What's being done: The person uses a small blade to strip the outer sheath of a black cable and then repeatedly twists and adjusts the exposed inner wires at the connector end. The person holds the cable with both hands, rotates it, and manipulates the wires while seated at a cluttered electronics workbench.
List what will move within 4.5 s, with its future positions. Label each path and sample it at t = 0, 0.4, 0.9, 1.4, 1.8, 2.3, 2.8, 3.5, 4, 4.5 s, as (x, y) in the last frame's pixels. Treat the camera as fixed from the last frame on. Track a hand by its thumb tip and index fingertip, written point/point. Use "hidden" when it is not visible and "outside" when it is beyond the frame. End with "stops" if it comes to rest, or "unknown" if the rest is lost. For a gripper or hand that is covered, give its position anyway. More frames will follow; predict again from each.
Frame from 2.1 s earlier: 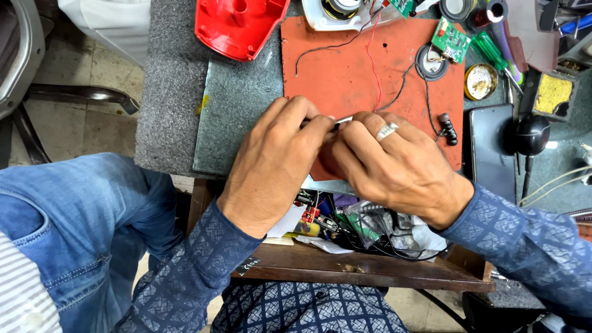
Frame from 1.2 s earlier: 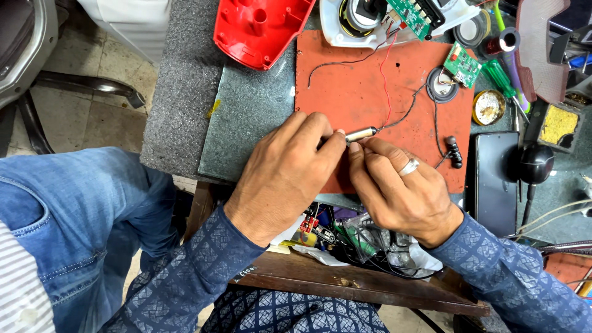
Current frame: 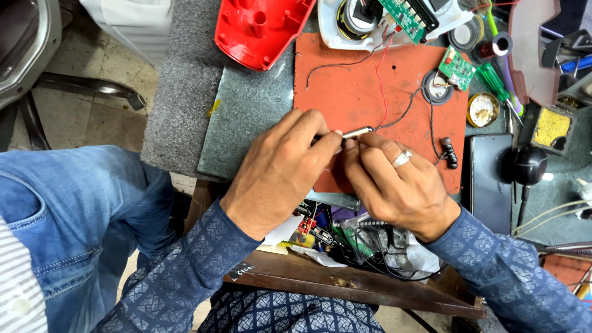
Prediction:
black earphone cable with silver connector housing: (356, 132) (345, 135) (343, 134) (341, 137) (338, 133) (338, 129) (335, 117) (331, 113) (321, 117) (310, 113)
left hand: (326, 154)/(332, 141) (316, 156)/(315, 148) (311, 155)/(312, 145) (309, 161)/(312, 148) (306, 160)/(312, 139) (305, 154)/(313, 130) (302, 151)/(310, 125) (308, 144)/(310, 117) (309, 144)/(308, 113) (300, 136)/(294, 125)
right hand: (357, 147)/(350, 142) (351, 155)/(340, 143) (350, 157)/(338, 140) (348, 162)/(335, 144) (345, 160)/(332, 140) (344, 163)/(333, 141) (341, 148)/(328, 130) (341, 143)/(329, 124) (344, 132)/(334, 117) (326, 135)/(316, 111)

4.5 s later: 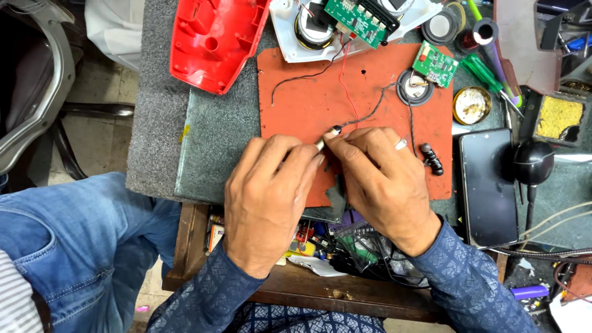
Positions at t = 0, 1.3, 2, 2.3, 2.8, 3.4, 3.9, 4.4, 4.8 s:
black earphone cable with silver connector housing: (327, 139) (312, 136) (310, 135) (310, 135) (307, 132) (306, 128) (310, 127) (305, 133) (308, 128)
left hand: (318, 162)/(312, 154) (318, 174)/(312, 153) (328, 168)/(319, 154) (321, 162)/(316, 146) (314, 160)/(308, 145) (312, 159)/(308, 142) (309, 155)/(307, 142) (272, 86)/(270, 72) (275, 90)/(265, 82)
right hand: (344, 155)/(332, 136) (339, 137)/(327, 119) (338, 138)/(326, 118) (336, 140)/(324, 118) (337, 140)/(323, 118) (336, 137)/(323, 112) (335, 136)/(323, 111) (337, 135)/(320, 111) (340, 125)/(329, 107)

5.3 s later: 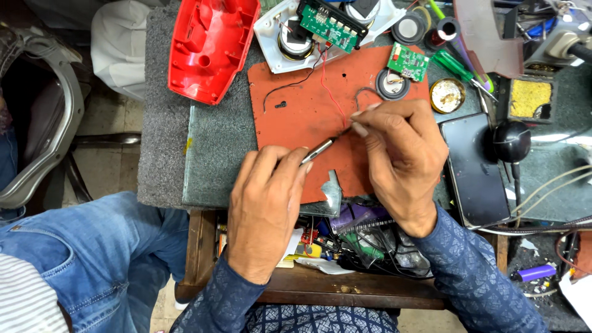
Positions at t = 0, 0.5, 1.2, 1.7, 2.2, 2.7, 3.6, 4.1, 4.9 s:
black earphone cable with silver connector housing: (318, 150) (319, 154) (318, 161) (320, 164) (323, 164) (325, 166) (331, 167) (326, 168) (314, 165)
small scalpel blade: hidden (338, 154) (332, 155) (334, 154) hidden hidden hidden hidden (362, 91)
left hand: (307, 170)/(303, 150) (304, 172)/(305, 155) (300, 180)/(305, 162) (310, 182)/(311, 171) (318, 182)/(315, 171) (321, 185)/(316, 174) (332, 196)/(329, 173) (323, 193)/(321, 170) (293, 172)/(294, 155)
right hand: (364, 126)/(361, 117) (350, 159)/(348, 152) (340, 164)/(340, 157) (343, 163)/(342, 158) (350, 157)/(349, 151) (357, 164)/(348, 157) (346, 172)/(342, 152) (350, 179)/(342, 154) (330, 171)/(324, 146)

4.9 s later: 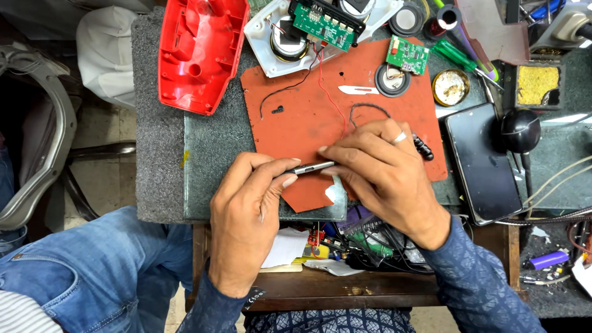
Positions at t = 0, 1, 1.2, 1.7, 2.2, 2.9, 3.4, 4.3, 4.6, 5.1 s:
black earphone cable with silver connector housing: (313, 167) (310, 169) (308, 170) (316, 175) (319, 178) (316, 165) (315, 170) (320, 185) (320, 183) (329, 153)
left hand: (292, 176)/(292, 159) (296, 176)/(294, 166) (293, 177)/(292, 163) (310, 177)/(307, 165) (298, 180)/(316, 167) (293, 173)/(304, 162) (302, 177)/(302, 167) (302, 191)/(307, 179) (301, 189)/(303, 180) (313, 165)/(308, 150)
right hand: (330, 172)/(322, 148) (346, 168)/(344, 159) (347, 169)/(340, 155) (327, 188)/(323, 161) (338, 182)/(333, 165) (343, 165)/(340, 150) (343, 172)/(335, 164) (357, 187)/(346, 179) (359, 184)/(347, 178) (358, 147)/(355, 139)

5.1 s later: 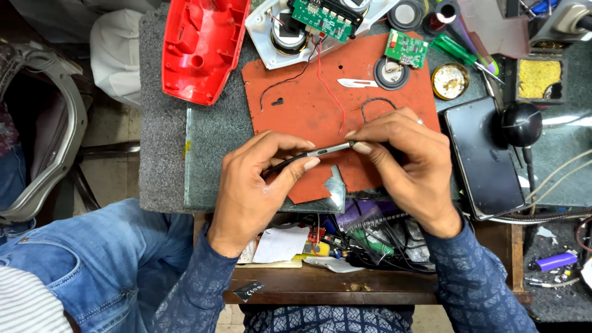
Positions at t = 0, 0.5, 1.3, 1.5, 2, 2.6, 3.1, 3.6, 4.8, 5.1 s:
black earphone cable with silver connector housing: (329, 149) (337, 152) (332, 165) (331, 167) (331, 167) (333, 173) (333, 183) stops
left hand: (313, 161)/(308, 146) (329, 171)/(332, 145) (321, 177)/(326, 174) (320, 178)/(326, 175) (316, 178)/(321, 177) (321, 189)/(327, 184) (322, 201)/(329, 194) (323, 205)/(327, 199) (321, 202)/(327, 198) (322, 200)/(329, 193)
right hand: (358, 143)/(355, 136) (355, 151)/(350, 138) (351, 162)/(343, 149) (347, 165)/(342, 150) (346, 167)/(341, 148) (350, 173)/(343, 155) (351, 184)/(345, 164) (349, 187)/(343, 167) stops

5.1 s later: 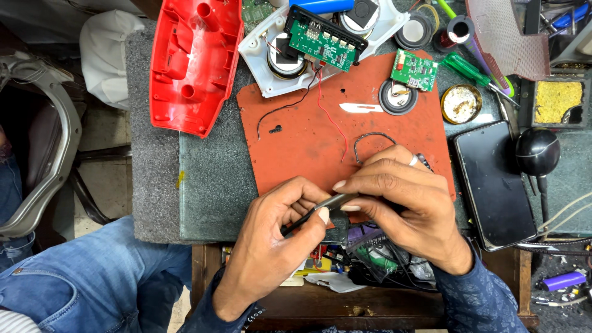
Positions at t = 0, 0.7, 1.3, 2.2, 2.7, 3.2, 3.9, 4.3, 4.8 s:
black earphone cable with silver connector housing: (334, 201) (332, 179) (335, 184) (332, 187) (317, 184) (328, 180) (336, 187) stops
small scalpel blade: (361, 108) (361, 108) (361, 108) (361, 108) (361, 108) (366, 101) (373, 149) (340, 191) (340, 190)
left hand: (325, 217)/(332, 209) (313, 186)/(308, 178) (318, 189)/(318, 185) (313, 187)/(309, 190) (308, 199)/(309, 174) (298, 192)/(313, 171) (309, 198)/(318, 183) (314, 202)/(320, 185) (313, 203)/(319, 186)
right hand: (350, 204)/(345, 184) (342, 184)/(337, 169) (347, 190)/(338, 172) (350, 190)/(345, 177) (334, 192)/(328, 170) (387, 108)/(389, 100) (415, 146)/(399, 141) (373, 199)/(362, 183) (369, 205)/(359, 185)

